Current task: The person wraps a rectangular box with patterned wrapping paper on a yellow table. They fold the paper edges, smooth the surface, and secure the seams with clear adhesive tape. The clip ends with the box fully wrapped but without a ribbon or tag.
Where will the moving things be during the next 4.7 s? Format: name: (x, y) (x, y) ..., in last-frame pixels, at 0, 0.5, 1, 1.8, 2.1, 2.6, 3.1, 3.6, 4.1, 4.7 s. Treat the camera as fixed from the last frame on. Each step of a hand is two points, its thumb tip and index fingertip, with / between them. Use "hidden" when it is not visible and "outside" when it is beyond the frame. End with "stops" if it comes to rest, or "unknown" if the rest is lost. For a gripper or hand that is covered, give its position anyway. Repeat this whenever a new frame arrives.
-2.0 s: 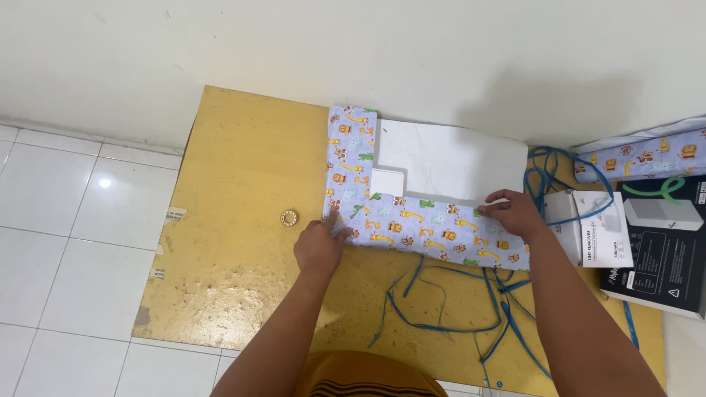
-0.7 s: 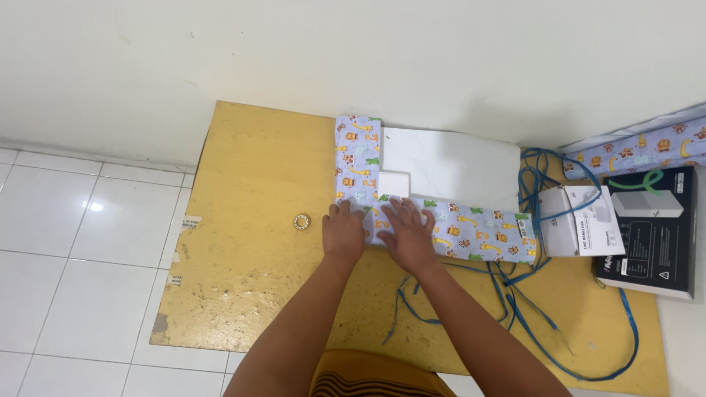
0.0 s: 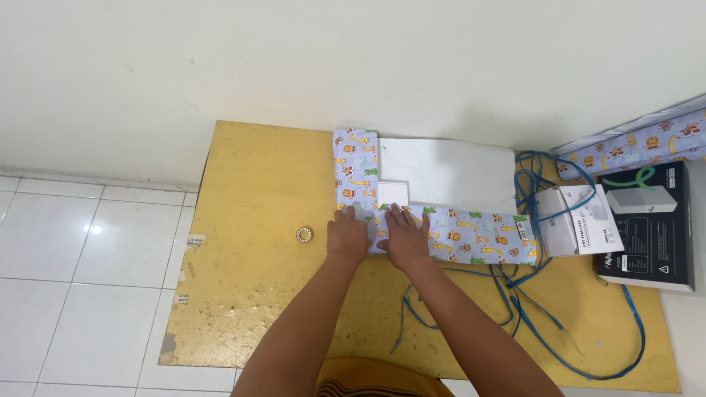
lavender animal-print wrapping paper sheet: (432, 201) (430, 202) (431, 196) (430, 195) (430, 195) (432, 193) (433, 193) (427, 189) stops
left hand: (367, 243)/(357, 235) (356, 247)/(355, 237) (362, 247)/(359, 220) (360, 249)/(362, 223) (360, 250)/(360, 222) (362, 248)/(361, 220) (360, 249)/(360, 221) (364, 249)/(361, 216) (343, 244)/(344, 210) (346, 231)/(346, 218)
right hand: (380, 246)/(389, 211) (375, 247)/(386, 209) (374, 252)/(373, 214) (467, 262)/(484, 219) (496, 259)/(536, 238) (535, 242)/(531, 242) (543, 246)/(544, 245) (379, 236)/(388, 217) (365, 246)/(372, 203) (379, 230)/(385, 174)

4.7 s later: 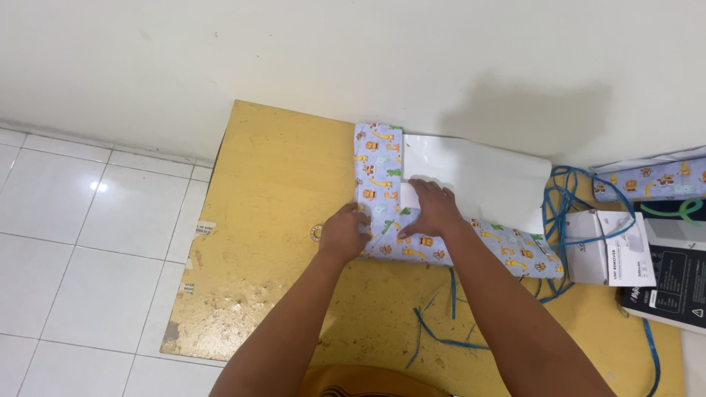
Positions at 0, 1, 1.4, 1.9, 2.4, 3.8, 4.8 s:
left hand: (367, 238)/(367, 224) (397, 220)/(387, 219) (390, 212)/(386, 208) (401, 220)/(388, 213) (378, 204)/(373, 201) (371, 202)/(357, 185) (370, 202)/(358, 185)
right hand: (401, 241)/(412, 180) (403, 248)/(409, 188) (404, 249)/(408, 188) (404, 250)/(409, 187) (403, 248)/(408, 186) (376, 143)/(380, 129) (378, 117)/(391, 125)

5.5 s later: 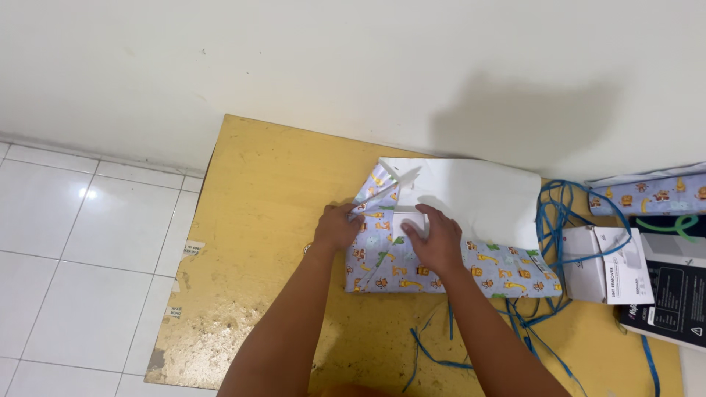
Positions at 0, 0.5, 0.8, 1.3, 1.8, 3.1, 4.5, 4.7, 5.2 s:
left hand: (363, 217)/(355, 204) (361, 216)/(356, 208) (359, 216)/(357, 206) (380, 220)/(369, 202) (379, 224)/(376, 205) (386, 226)/(371, 216) stops
right hand: (407, 227)/(420, 207) (413, 225)/(422, 201) (412, 225)/(419, 202) (413, 225)/(418, 205) (410, 223)/(414, 201) (366, 187)/(366, 195) (396, 173)/(400, 167) (384, 170)/(398, 165) (375, 184)/(376, 182)

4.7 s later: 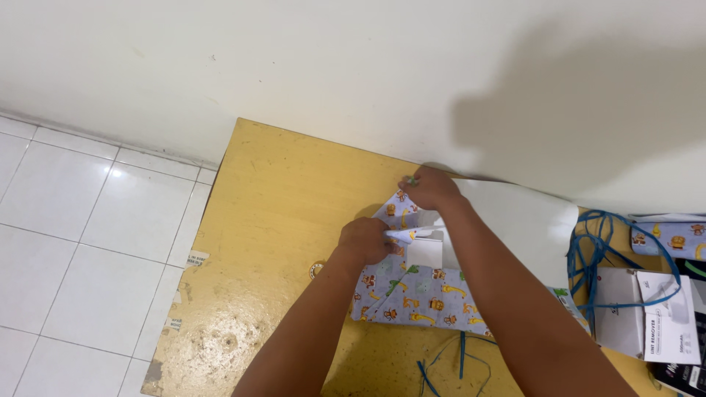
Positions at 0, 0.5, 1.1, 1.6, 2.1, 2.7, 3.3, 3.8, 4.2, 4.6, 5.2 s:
left hand: (398, 252)/(387, 239) (396, 253)/(389, 236) (396, 253)/(390, 235) (394, 250)/(383, 226) (380, 240)/(388, 230) (375, 235)/(372, 225) (369, 233)/(374, 229) (375, 242)/(382, 240) (385, 247)/(380, 236) (385, 244)/(363, 235) (399, 248)/(394, 252)
right hand: (402, 187)/(419, 182) (391, 202)/(393, 199) (399, 228)/(398, 223) (406, 247)/(419, 229) (413, 247)/(416, 235) (418, 247)/(418, 238) (421, 254)/(417, 239) (441, 267)/(417, 241) (429, 272)/(417, 244) (423, 282)/(417, 244) (419, 276)/(418, 245)

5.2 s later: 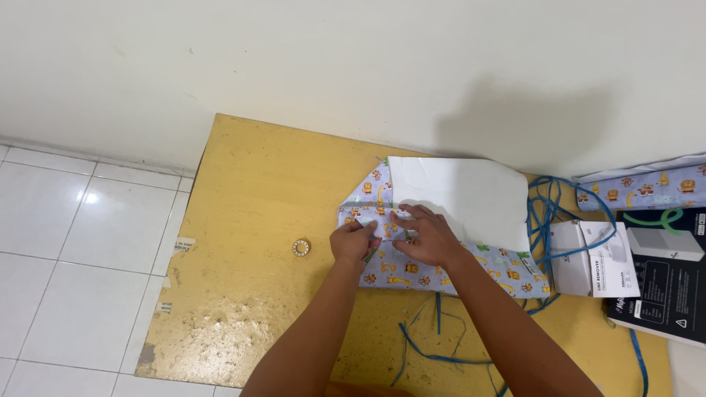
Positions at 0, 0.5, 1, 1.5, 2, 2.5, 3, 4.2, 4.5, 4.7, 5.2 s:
left hand: (375, 223)/(371, 229) (377, 227)/(375, 234) (378, 230)/(377, 238) (377, 231)/(377, 246) (374, 234)/(375, 251) (374, 238)/(360, 241) (373, 238)/(378, 198) (375, 247)/(360, 213) (376, 246)/(351, 216) stops
right hand: (396, 246)/(392, 219) (399, 248)/(392, 217) (396, 241)/(391, 218) (393, 228)/(392, 222) (391, 230)/(392, 217) (391, 230)/(393, 217) (392, 232)/(394, 207) (393, 240)/(396, 212) (394, 240)/(403, 215) (393, 239)/(402, 214) (392, 210)/(403, 216)

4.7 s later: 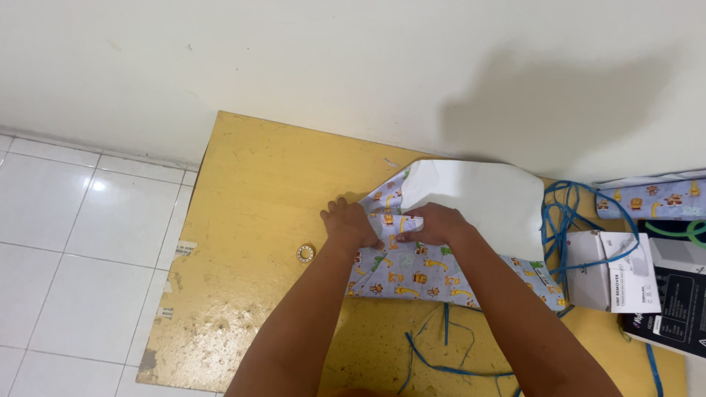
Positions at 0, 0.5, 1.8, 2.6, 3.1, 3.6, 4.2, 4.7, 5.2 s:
lavender animal-print wrapping paper sheet: (451, 233) (450, 231) (445, 235) (444, 243) (450, 253) (446, 247) (451, 253) stops
left hand: (380, 249)/(353, 218) (380, 250)/(357, 217) (376, 250)/(370, 216) (376, 246)/(351, 211) (377, 249)/(378, 205) (375, 246)/(380, 211) stops
right hand: (397, 243)/(407, 217) (397, 213)/(408, 219) (385, 201)/(385, 190) (407, 202)/(408, 194) (408, 236)/(407, 230) (486, 205)/(486, 191) (522, 209)/(519, 210) (457, 243)/(469, 220) (402, 241)/(399, 231)

